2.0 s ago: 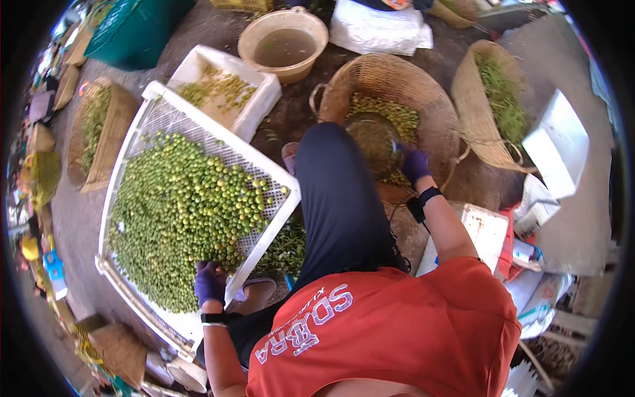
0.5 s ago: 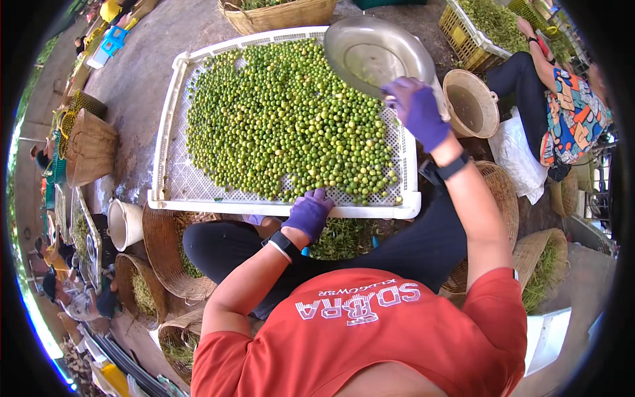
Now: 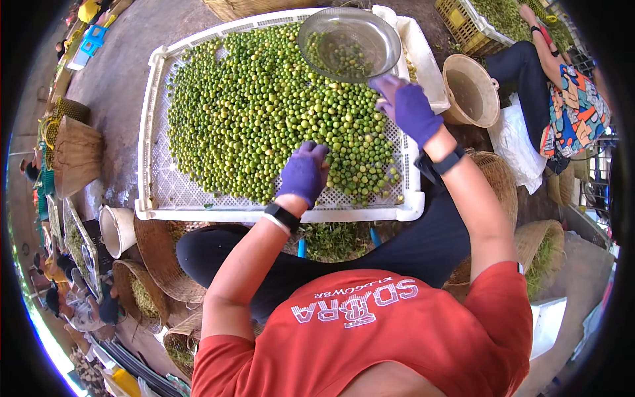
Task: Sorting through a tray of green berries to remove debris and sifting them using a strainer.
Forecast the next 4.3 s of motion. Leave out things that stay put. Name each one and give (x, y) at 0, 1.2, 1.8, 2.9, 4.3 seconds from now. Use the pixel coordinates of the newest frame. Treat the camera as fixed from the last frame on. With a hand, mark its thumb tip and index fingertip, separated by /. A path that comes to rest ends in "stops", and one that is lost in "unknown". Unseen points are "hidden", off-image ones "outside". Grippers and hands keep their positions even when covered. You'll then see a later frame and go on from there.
left hand: (325, 166)/(326, 153) (320, 155)/(317, 147) (341, 158)/(340, 152) (350, 138)/(349, 138) (352, 125)/(352, 123)
right hand: (380, 100)/(375, 84) (374, 123)/(373, 119) (373, 150)/(372, 142) (376, 75)/(371, 61) (370, 125)/(365, 119)

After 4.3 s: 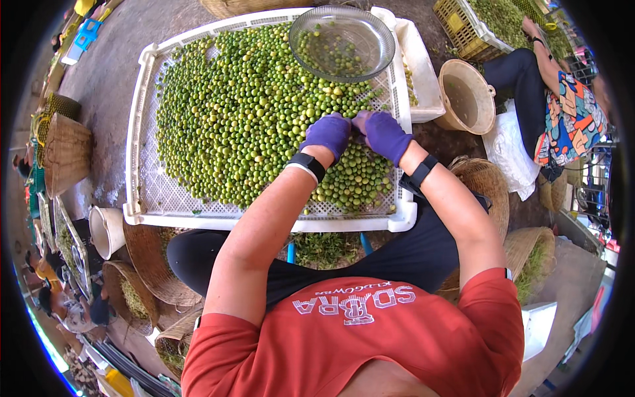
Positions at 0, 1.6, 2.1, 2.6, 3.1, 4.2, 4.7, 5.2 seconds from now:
left hand: (345, 131)/(344, 130) (339, 153)/(338, 145) (357, 183)/(359, 176) (364, 190)/(364, 184) (352, 135)/(352, 140) (321, 116)/(325, 121) (309, 172)/(310, 170) (324, 195)/(325, 193)
right hand: (363, 131)/(358, 126) (394, 170)/(392, 158) (384, 177)/(384, 174) (376, 110)/(375, 99) (379, 134)/(378, 130) (357, 147)/(353, 138) (356, 173)/(358, 167) (357, 189)/(359, 186)

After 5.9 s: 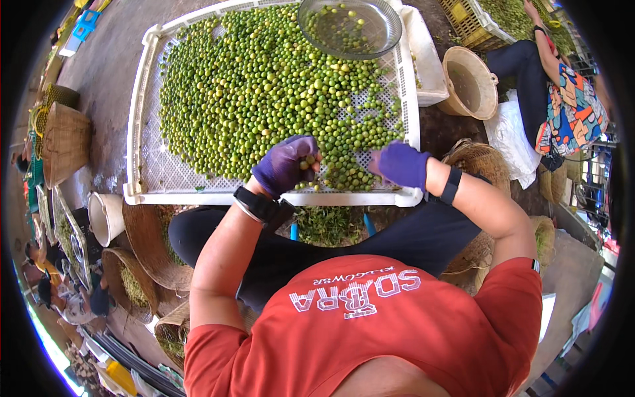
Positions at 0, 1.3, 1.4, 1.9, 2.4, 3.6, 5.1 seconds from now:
left hand: (314, 157)/(311, 163) (330, 172)/(332, 173) (327, 173)/(328, 179) (330, 181)/(330, 187) (288, 150)/(287, 147) (306, 162)/(303, 155) (316, 167)/(313, 165)
right hand: (382, 171)/(379, 166) (335, 164)/(329, 153) (330, 165)/(323, 154) (320, 202)/(313, 170) (356, 117)/(354, 118) (331, 130)/(329, 125) (334, 161)/(337, 159)

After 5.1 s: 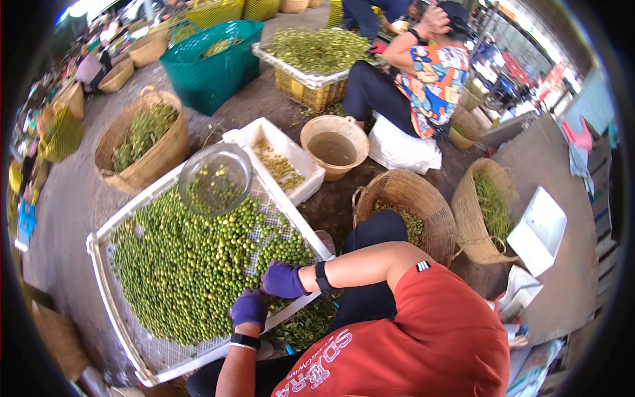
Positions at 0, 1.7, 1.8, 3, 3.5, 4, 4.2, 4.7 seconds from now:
left hand: (262, 299)/(260, 299) (210, 307)/(209, 305) (216, 309)/(214, 308) (240, 304)/(240, 304) (198, 201)/(200, 201) (141, 221)/(160, 205) (129, 247)/(145, 227) (206, 323)/(204, 311)
right hand: (272, 287)/(273, 284) (275, 273)/(269, 270) (273, 277)/(269, 274) (284, 284)/(283, 281) (285, 286)/(286, 284) (282, 287)/(280, 285) (284, 275)/(280, 273) (282, 258)/(282, 258)

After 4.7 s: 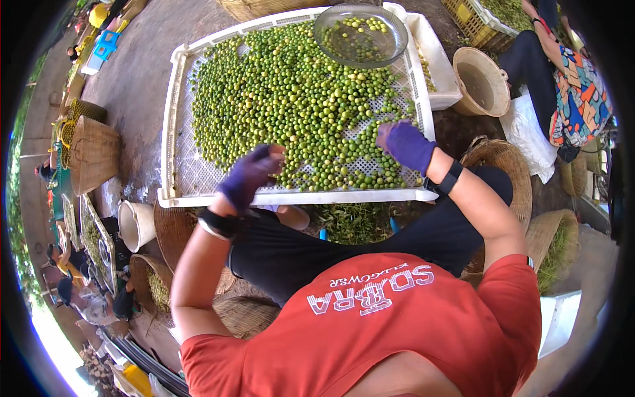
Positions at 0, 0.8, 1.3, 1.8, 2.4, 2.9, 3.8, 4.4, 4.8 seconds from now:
left hand: (276, 159)/(279, 147) (329, 163)/(331, 161) (329, 134)/(329, 133) (327, 123)/(328, 125) (346, 116)/(340, 116) (356, 127)/(356, 126) (343, 110)/(341, 112) (342, 105)/(342, 102) (340, 118)/(341, 116)
right hand: (389, 142)/(389, 142) (372, 157)/(373, 156) (366, 93)/(363, 89) (372, 126)/(373, 119) (373, 111)/(372, 107) (357, 100)/(356, 99) (376, 70)/(374, 63) (358, 90)/(355, 88) (383, 97)/(382, 89)

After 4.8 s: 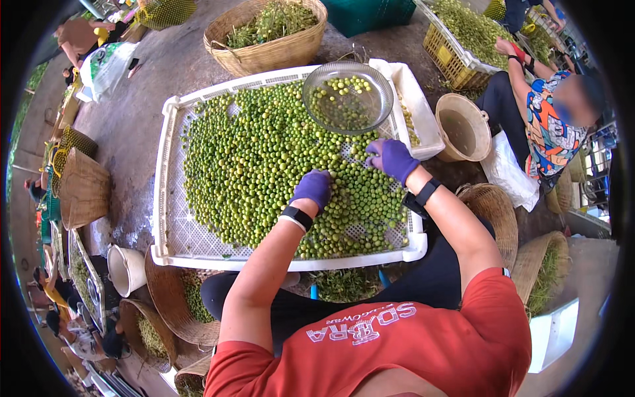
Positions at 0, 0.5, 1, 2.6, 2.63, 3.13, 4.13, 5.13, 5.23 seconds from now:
left hand: (328, 184)/(328, 180) (333, 176)/(333, 172) (331, 183)/(328, 176) (327, 181)/(324, 175) (329, 180)/(325, 173) (336, 173)/(331, 170) (340, 157)/(339, 151) (329, 147)/(325, 145) (335, 151)/(331, 148)
right hand: (368, 160)/(367, 151) (352, 154)/(350, 154) (379, 141)/(378, 134) (369, 120)/(368, 109) (372, 124)/(371, 115) (360, 159)/(358, 159) (352, 161)/(352, 162) (367, 148)/(365, 145) (370, 147)/(367, 145)

